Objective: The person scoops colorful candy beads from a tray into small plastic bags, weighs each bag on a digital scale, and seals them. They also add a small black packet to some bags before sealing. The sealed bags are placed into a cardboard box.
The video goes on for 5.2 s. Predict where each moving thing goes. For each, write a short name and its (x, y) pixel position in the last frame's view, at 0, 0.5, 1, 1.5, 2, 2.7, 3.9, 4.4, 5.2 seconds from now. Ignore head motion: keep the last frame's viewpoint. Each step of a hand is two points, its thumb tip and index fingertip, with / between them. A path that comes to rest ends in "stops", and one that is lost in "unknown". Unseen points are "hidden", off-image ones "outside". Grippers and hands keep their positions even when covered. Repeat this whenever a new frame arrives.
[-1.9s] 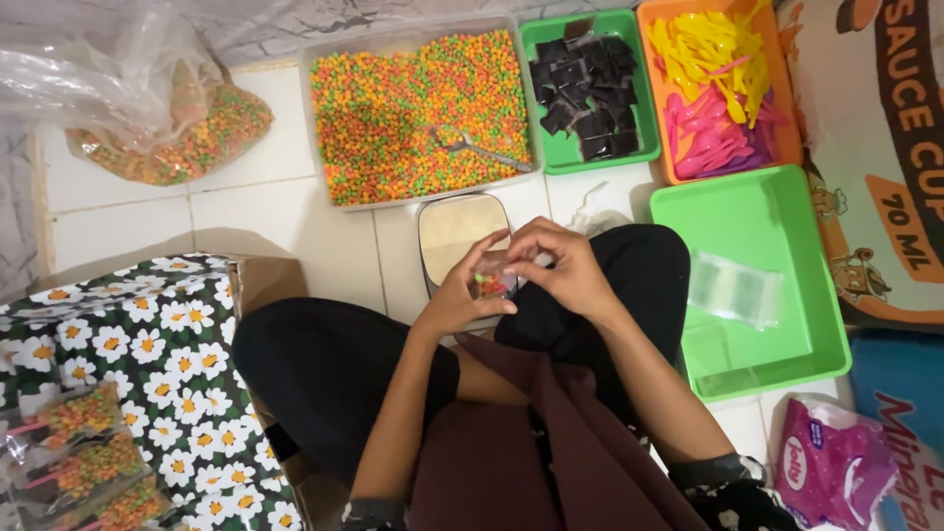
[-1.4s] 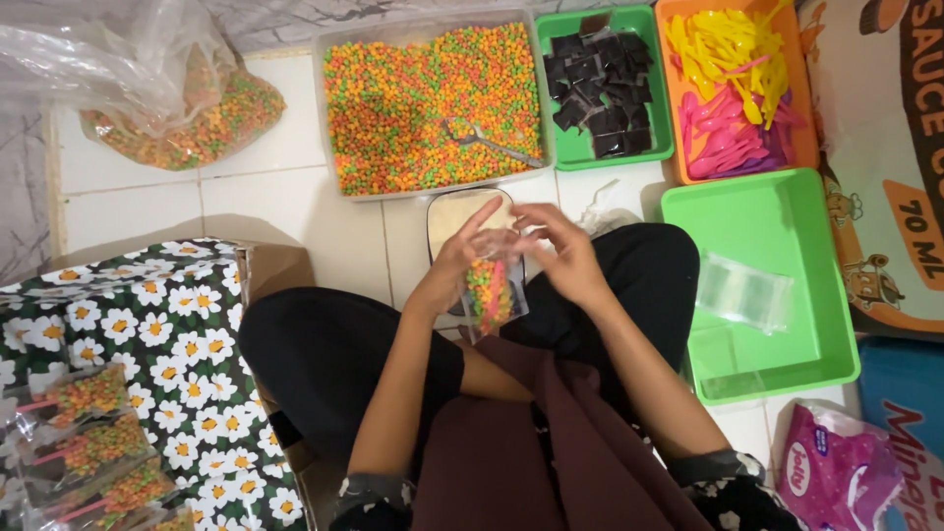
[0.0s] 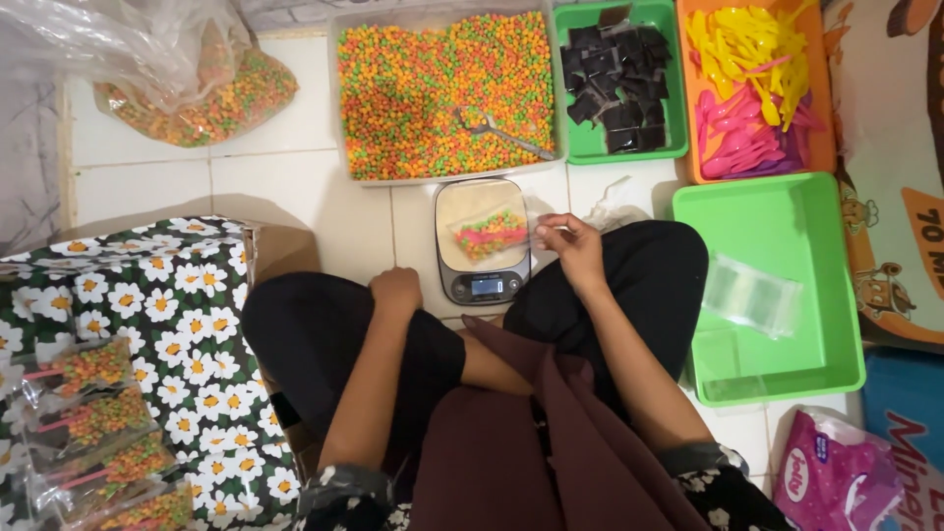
clear bag filled with candy beads: (491, 235) (484, 242) (481, 241) (481, 241) (481, 241) (485, 246) (549, 225) (555, 192) (571, 180)
left hand: (412, 295)/(407, 287) (415, 304)/(415, 301) (420, 305)/(421, 299) (438, 312)/(431, 295) (430, 302)/(421, 289) (447, 209)/(437, 185) (564, 269)/(565, 212) (592, 215)/(571, 170) (605, 197)/(585, 156)
right hand: (537, 228)/(540, 222) (526, 233)/(531, 226) (544, 214)/(551, 199) (544, 219)/(552, 202) (546, 217)/(552, 204) (528, 221)/(530, 216) (578, 232)/(576, 232) (637, 125)/(640, 116) (608, 84)/(617, 77)

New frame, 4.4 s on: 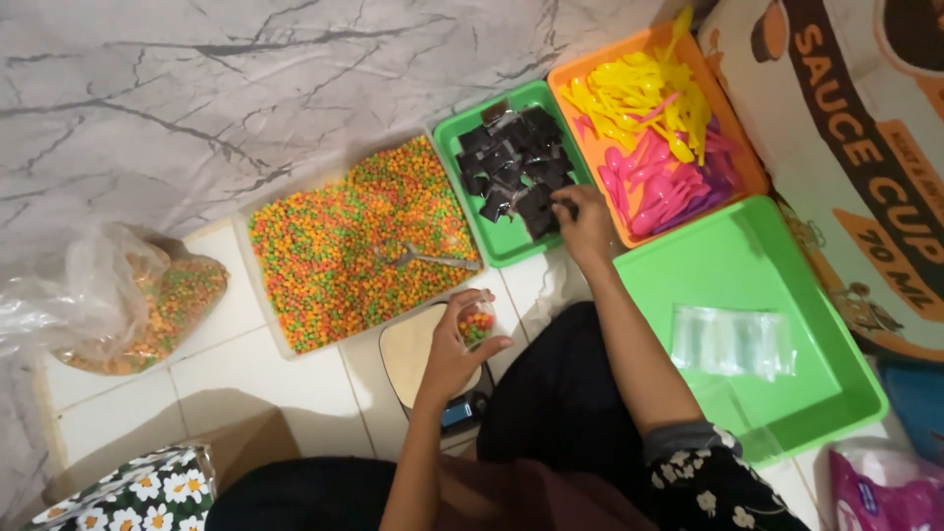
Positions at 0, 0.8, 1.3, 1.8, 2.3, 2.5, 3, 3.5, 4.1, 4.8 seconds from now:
clear bag filled with candy beads: (475, 324) (489, 304) (488, 282) (497, 322) (476, 361) (482, 369) (471, 391) (468, 391) (447, 411) (394, 432)
small black packet: hidden hidden (529, 168) (511, 305) (486, 357) hidden hidden hidden hidden hidden
left hand: (514, 344)/(485, 297) (522, 319)/(496, 275) (521, 306)/(507, 263) (522, 367)/(526, 294) (509, 413)/(511, 325) (514, 422)/(510, 334) (487, 393)/(512, 353) (481, 356)/(477, 338) (450, 393)/(440, 375) (388, 428)/(379, 418)
right hand: (553, 204)/(552, 197) (516, 170)/(521, 162) (547, 167)/(546, 162) (523, 274)/(521, 269) (495, 355)/(496, 349) (505, 358)/(511, 352) (494, 388)/(494, 385) (491, 367)/(487, 356) (463, 388)/(457, 374) (416, 416)/(406, 405)

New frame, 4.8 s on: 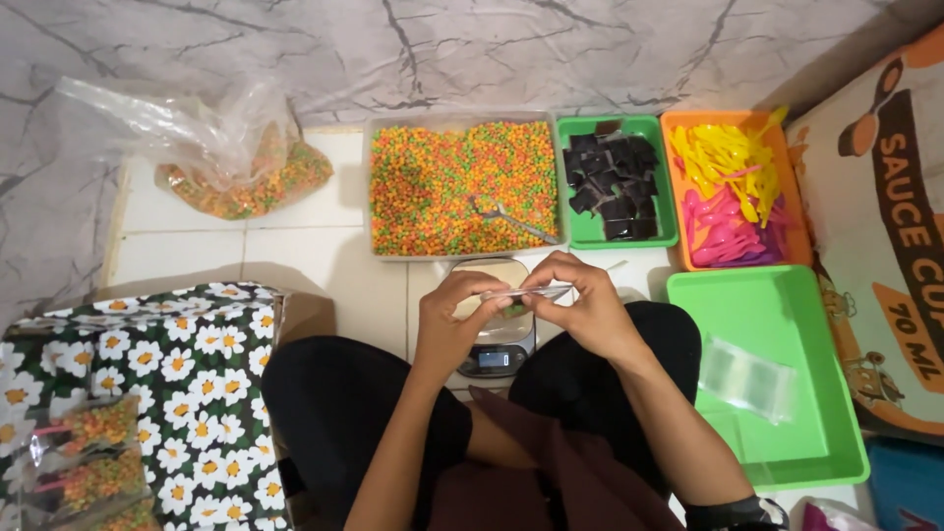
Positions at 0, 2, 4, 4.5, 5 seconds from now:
clear bag filled with candy beads: (510, 305) (87, 319) hidden hidden hidden
empty clear zip bag: hidden hidden (754, 364) (750, 299) (646, 338)
left hand: (508, 299)/(505, 287) (80, 319)/(29, 312) (421, 279)/(405, 261) (666, 305)/(675, 259) (646, 295)/(654, 259)

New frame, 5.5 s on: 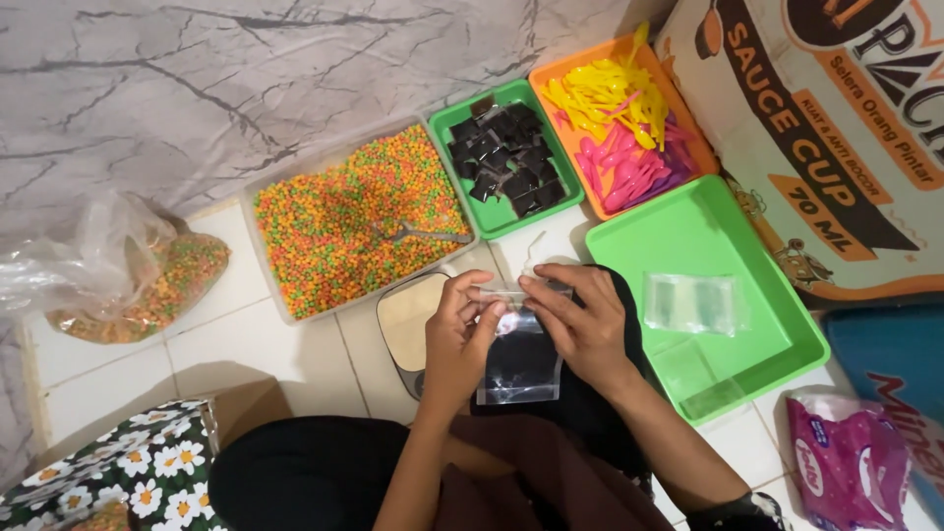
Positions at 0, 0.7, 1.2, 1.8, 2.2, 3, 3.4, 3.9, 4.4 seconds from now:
empty clear zip bag: (518, 347) (488, 339) (474, 368) (470, 356) (482, 342) (491, 317) (513, 289) (543, 229) (560, 207)
left hand: (498, 303)/(486, 275) (484, 315)/(482, 298) (503, 383)/(497, 300) (498, 404)/(494, 296) (509, 382)/(507, 294) (516, 356)/(514, 277) (529, 324)/(516, 258) (569, 244)/(548, 202) (589, 222)/(560, 183)
right hand: (527, 297)/(521, 280) (504, 314)/(504, 308) (478, 344)/(488, 353) (477, 354)/(487, 358) (483, 357)/(483, 357) (509, 332)/(488, 325) (527, 317)/(524, 313) (617, 182)/(618, 184) (600, 154)/(595, 154)

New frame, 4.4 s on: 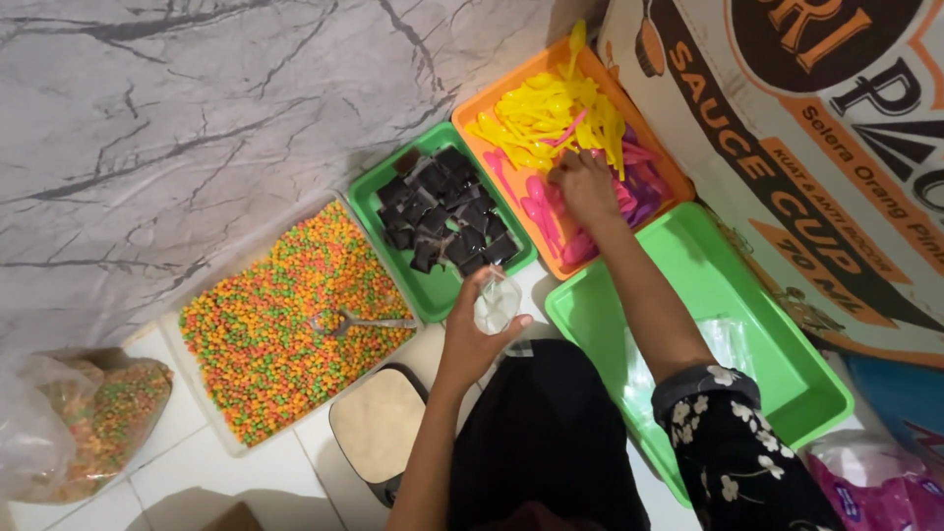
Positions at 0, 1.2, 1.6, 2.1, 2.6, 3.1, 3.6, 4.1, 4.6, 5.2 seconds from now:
empty clear zip bag: (497, 302) outside outside outside outside outside outside outside outside outside
pink plastic spoon: hidden (374, 509) (333, 518) outside outside outside outside outside outside outside
left hand: (532, 320)/(495, 269) outside/(410, 455) outside/(347, 518) outside/(357, 518) outside/(350, 518) outside/(350, 522) outside/(332, 523) outside outside/(382, 501) outside/(366, 508)
right hand: (558, 183)/(552, 182) (400, 484)/(370, 446) (335, 501)/(320, 478) outside outside outside outside outside outside outside

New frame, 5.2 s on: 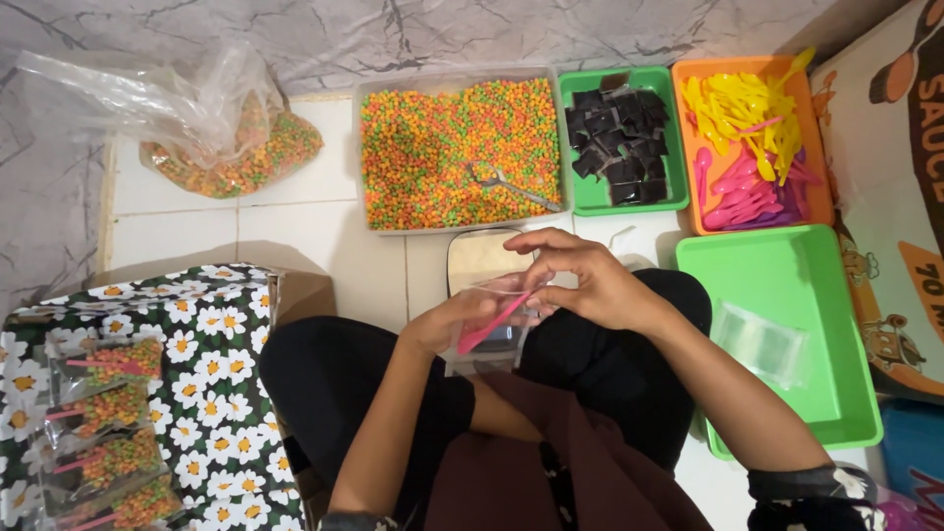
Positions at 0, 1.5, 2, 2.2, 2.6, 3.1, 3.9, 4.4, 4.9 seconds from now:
empty clear zip bag: (494, 324) (496, 350) (492, 344) (494, 347) (497, 330) (493, 343) (445, 242) (376, 207) (383, 195)
pink plastic spoon: (494, 322) (493, 353) (495, 339) (492, 340) (490, 333) (487, 353) (445, 239) (386, 205) (386, 195)
metal spoon: (512, 186) (512, 186) (512, 186) (512, 186) (512, 186) (512, 186) (515, 183) (509, 189) (462, 165)
left hand: (496, 303)/(542, 284) (526, 310)/(522, 340) (533, 295)/(532, 328) (529, 294)/(542, 331) (503, 275)/(538, 277) (494, 358)/(516, 297) (479, 257)/(450, 213) (414, 206)/(368, 184) (421, 191)/(375, 171)
right hand: (524, 303)/(524, 292) (533, 345)/(532, 343) (536, 326)/(532, 323) (532, 315)/(535, 311) (526, 300)/(520, 297) (511, 324)/(504, 323) (549, 207)/(545, 190) (549, 203)/(550, 211) (483, 142)/(473, 149)

